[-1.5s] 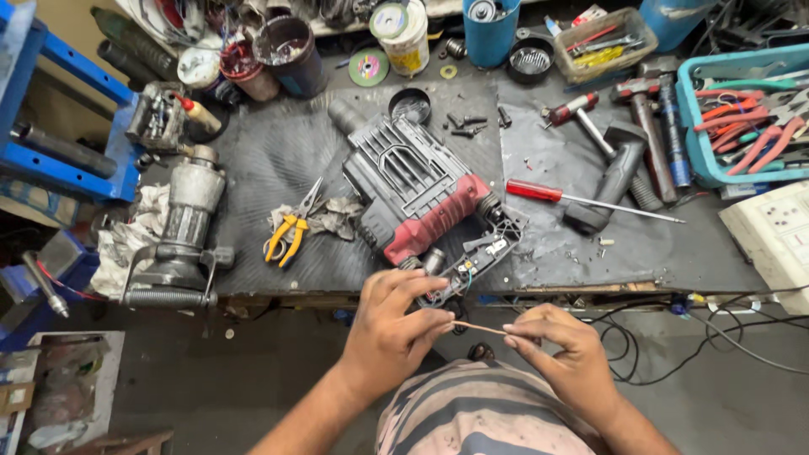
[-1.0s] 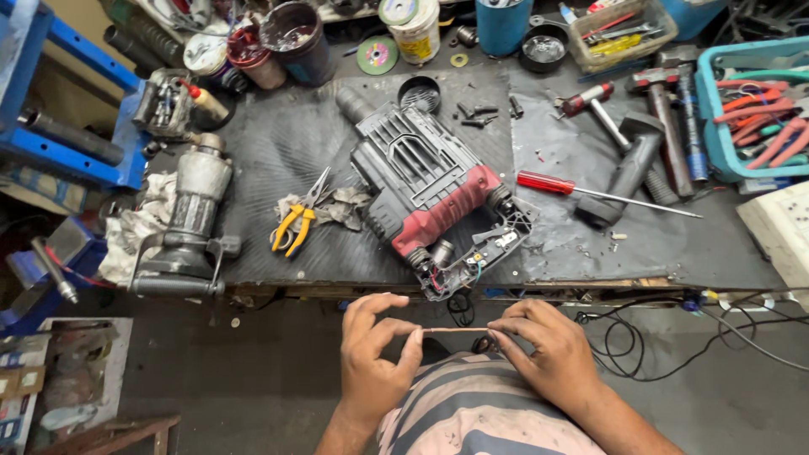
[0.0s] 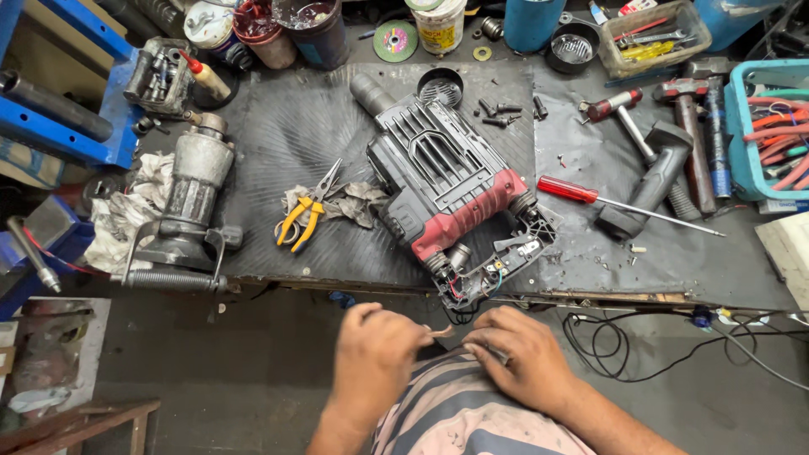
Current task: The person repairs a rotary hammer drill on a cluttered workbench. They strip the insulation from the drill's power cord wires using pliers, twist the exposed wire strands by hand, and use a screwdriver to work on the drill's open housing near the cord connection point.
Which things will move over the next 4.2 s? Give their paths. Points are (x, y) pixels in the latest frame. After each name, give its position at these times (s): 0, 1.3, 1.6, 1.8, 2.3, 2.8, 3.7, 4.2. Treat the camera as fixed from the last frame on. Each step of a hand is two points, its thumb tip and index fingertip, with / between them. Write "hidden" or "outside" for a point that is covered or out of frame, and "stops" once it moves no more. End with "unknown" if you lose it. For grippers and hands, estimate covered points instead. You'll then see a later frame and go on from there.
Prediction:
short piece of bare copper wire: (441, 332) (400, 309) (394, 309) (385, 303) (429, 331) (451, 329) (448, 335) (443, 336)
red insulated drill wire: (453, 289) (468, 298) (476, 294) (477, 286) (465, 308) (459, 310) (455, 317) (453, 322)
left hand: (424, 338)/(421, 335) (390, 316)/(389, 310) (387, 313)/(385, 308) (371, 309)/(371, 303) (415, 337)/(422, 329) (445, 326)/(451, 331) (442, 332)/(448, 337) (437, 333)/(442, 338)
right hand: (473, 349)/(472, 340) (485, 323)/(494, 315) (496, 313)/(507, 308) (498, 300)/(509, 292) (471, 333)/(478, 333) (464, 340)/(471, 331) (456, 345)/(455, 328) (446, 353)/(446, 329)

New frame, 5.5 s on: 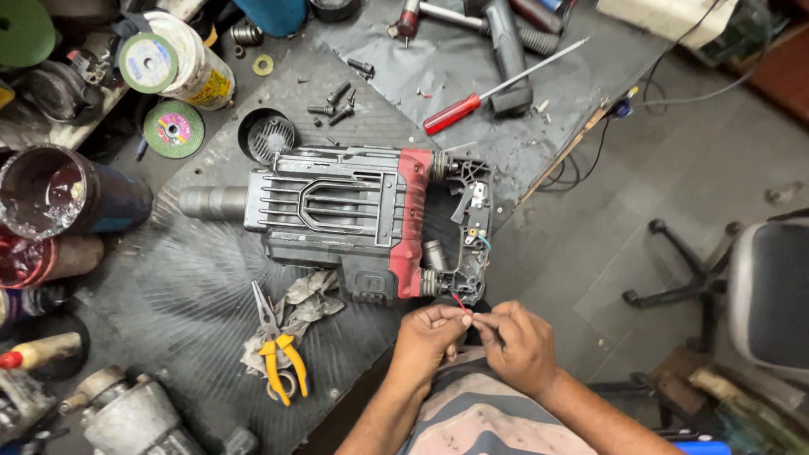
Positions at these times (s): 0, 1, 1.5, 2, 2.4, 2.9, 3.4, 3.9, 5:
right hand: (473, 318)/(474, 311) (476, 326)/(476, 313) (465, 316)/(456, 314) (469, 321)/(473, 312) (467, 315)/(462, 315) (474, 326)/(481, 314) (457, 315)/(450, 315) (470, 333)/(474, 323) (468, 326)/(469, 317)

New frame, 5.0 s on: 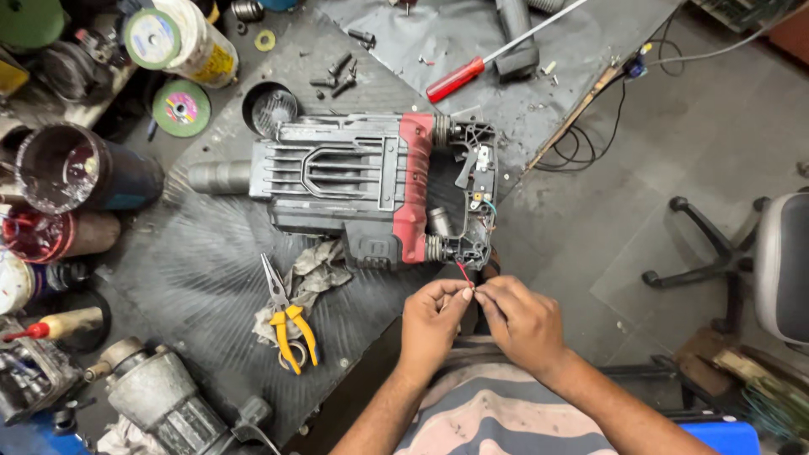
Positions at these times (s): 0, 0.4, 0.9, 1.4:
right hand: (475, 290)/(476, 281) (474, 291)/(466, 280) (467, 291)/(472, 287) (451, 290)/(447, 268)

